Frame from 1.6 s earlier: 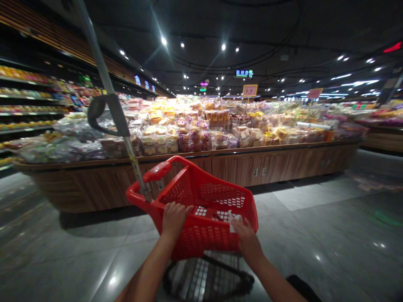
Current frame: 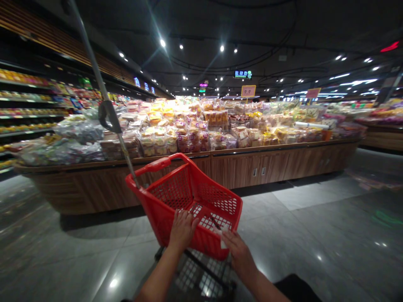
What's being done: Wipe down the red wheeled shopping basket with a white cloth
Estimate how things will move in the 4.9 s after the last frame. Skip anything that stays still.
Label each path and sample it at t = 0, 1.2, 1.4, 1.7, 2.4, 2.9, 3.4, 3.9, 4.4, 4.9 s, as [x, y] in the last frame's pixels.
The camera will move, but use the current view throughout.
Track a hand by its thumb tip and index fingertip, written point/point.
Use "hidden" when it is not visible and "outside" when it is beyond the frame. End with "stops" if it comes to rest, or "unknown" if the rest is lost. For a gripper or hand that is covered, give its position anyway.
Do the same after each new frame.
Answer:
red wheeled shopping basket: [187, 206] [187, 207] [186, 208] [186, 207] [182, 211] [179, 215] [179, 216] [183, 215] [181, 218] [179, 219]
white cloth: [225, 237] [224, 235] [223, 238] [217, 242] [230, 222] [230, 222] [228, 223] [225, 235] [225, 240] [221, 228]
left hand: [196, 220]/[194, 220] [213, 229]/[213, 236] [212, 230]/[212, 237] [212, 230]/[213, 237] [204, 244]/[205, 251] [196, 252]/[195, 261] [193, 252]/[195, 258] [225, 250]/[222, 252] [213, 263]/[210, 266] [210, 264]/[206, 264]
right hand: [235, 246]/[221, 233] [230, 238]/[225, 236] [230, 238]/[225, 238] [225, 243]/[219, 242] [236, 226]/[230, 226] [236, 227]/[231, 225] [234, 221]/[228, 221] [231, 235]/[226, 235] [230, 240]/[225, 240] [230, 230]/[226, 231]

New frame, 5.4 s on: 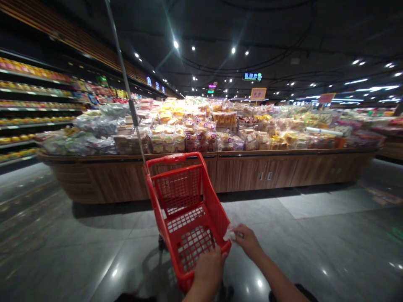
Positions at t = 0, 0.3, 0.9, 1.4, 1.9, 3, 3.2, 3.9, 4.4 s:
red wheeled shopping basket: [186, 217] [188, 219] [191, 223] [197, 217] [204, 214] [203, 212] [204, 212] [203, 215] [203, 217]
white cloth: [229, 233] [225, 221] [221, 214] [218, 242] [213, 257] [211, 250] [222, 221] [211, 235] [202, 243]
left hand: [223, 254]/[220, 255] [220, 262]/[218, 263] [210, 276]/[206, 279] [204, 268]/[197, 272] [204, 260]/[193, 261] [206, 246]/[204, 254] [213, 254]/[205, 254] [199, 265]/[194, 265] [188, 270]/[182, 268]
right hand: [233, 234]/[228, 231] [230, 221]/[223, 219] [226, 213]/[220, 209] [224, 246]/[217, 249] [220, 264]/[213, 261] [209, 260]/[202, 266] [223, 226]/[218, 226] [211, 240]/[204, 236] [201, 246]/[195, 243]

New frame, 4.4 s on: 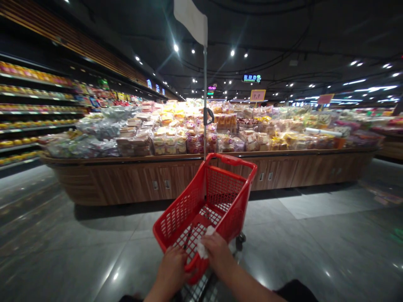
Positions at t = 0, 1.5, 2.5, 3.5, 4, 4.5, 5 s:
red wheeled shopping basket: [205, 217] [199, 219] [196, 218] [196, 218] [196, 218] [195, 218] [191, 217]
white cloth: [205, 242] [222, 209] [245, 190] [193, 226] [208, 216] [247, 191] [244, 190]
left hand: [192, 269]/[186, 267] [187, 237]/[183, 239] [176, 234]/[171, 238] [179, 238]/[172, 240] [176, 237]/[170, 238] [174, 236]/[166, 238] [182, 219]/[178, 220]
right hand: [205, 245]/[199, 243] [220, 214]/[214, 213] [245, 188]/[243, 190] [199, 232]/[191, 224] [214, 220]/[206, 210] [252, 194]/[244, 188] [242, 196]/[236, 190]

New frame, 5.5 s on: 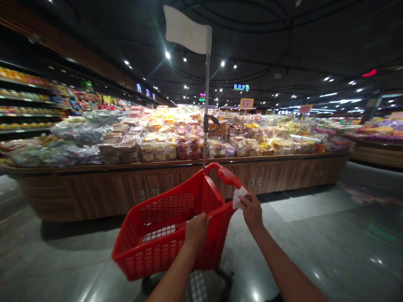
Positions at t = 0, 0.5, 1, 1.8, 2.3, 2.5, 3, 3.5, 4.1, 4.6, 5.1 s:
white cloth: [239, 197] [238, 206] [242, 199] [220, 211] [213, 216] [216, 217] [226, 205] [233, 197] [243, 214] [228, 239] [235, 203]
left hand: [208, 217]/[205, 222] [201, 220]/[197, 226] [200, 222]/[195, 227] [201, 222]/[197, 226] [200, 224]/[194, 228] [197, 225]/[192, 229] [193, 231]/[188, 233] [195, 231]/[189, 234] [195, 232]/[189, 234] [194, 234]/[189, 235] [187, 234]/[186, 230]
right hand: [240, 202]/[236, 198] [236, 213]/[233, 210] [248, 199]/[243, 198] [221, 210]/[222, 212] [209, 207]/[211, 205] [218, 214]/[219, 218] [231, 206]/[231, 211] [239, 201]/[235, 200] [245, 218]/[245, 218] [232, 248]/[227, 236] [240, 207]/[233, 202]

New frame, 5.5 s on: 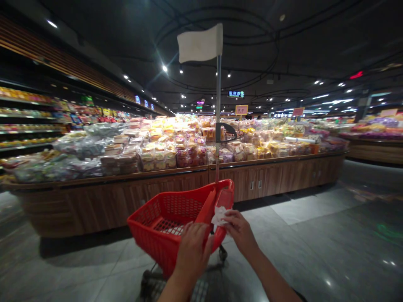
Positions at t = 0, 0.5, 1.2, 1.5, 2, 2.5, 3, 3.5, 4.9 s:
red wheeled shopping basket: [181, 229] [186, 226] [189, 223] [192, 221] [195, 221] stops
white cloth: [220, 217] [213, 214] [222, 204] [224, 201] [223, 198] [208, 205] [190, 214] [211, 200] [218, 204]
left hand: [210, 237]/[210, 230] [216, 234]/[207, 238] [199, 224]/[198, 236] [193, 224]/[192, 237] [188, 224]/[187, 236] [192, 220]/[190, 229] [184, 218]/[183, 226] [186, 218]/[184, 227] [179, 233]/[175, 224]
right hand: [226, 225]/[220, 221] [220, 218]/[213, 214] [223, 211]/[223, 210] [225, 206]/[226, 205] [228, 200]/[227, 198] unknown

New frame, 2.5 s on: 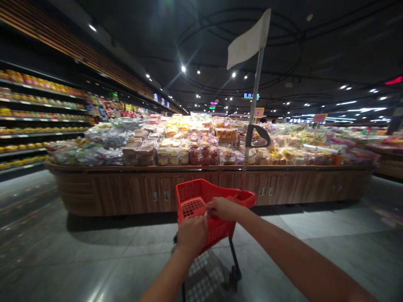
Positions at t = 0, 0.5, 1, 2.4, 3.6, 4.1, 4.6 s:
white cloth: [220, 204] [203, 210] [224, 199] [231, 204] [237, 209] [229, 206] [219, 207]
left hand: [206, 217]/[202, 225] [198, 214]/[196, 221] [199, 214]/[196, 223] [192, 227]/[188, 218] [200, 227]/[192, 222] [193, 227]/[189, 214] [217, 220]/[212, 200]

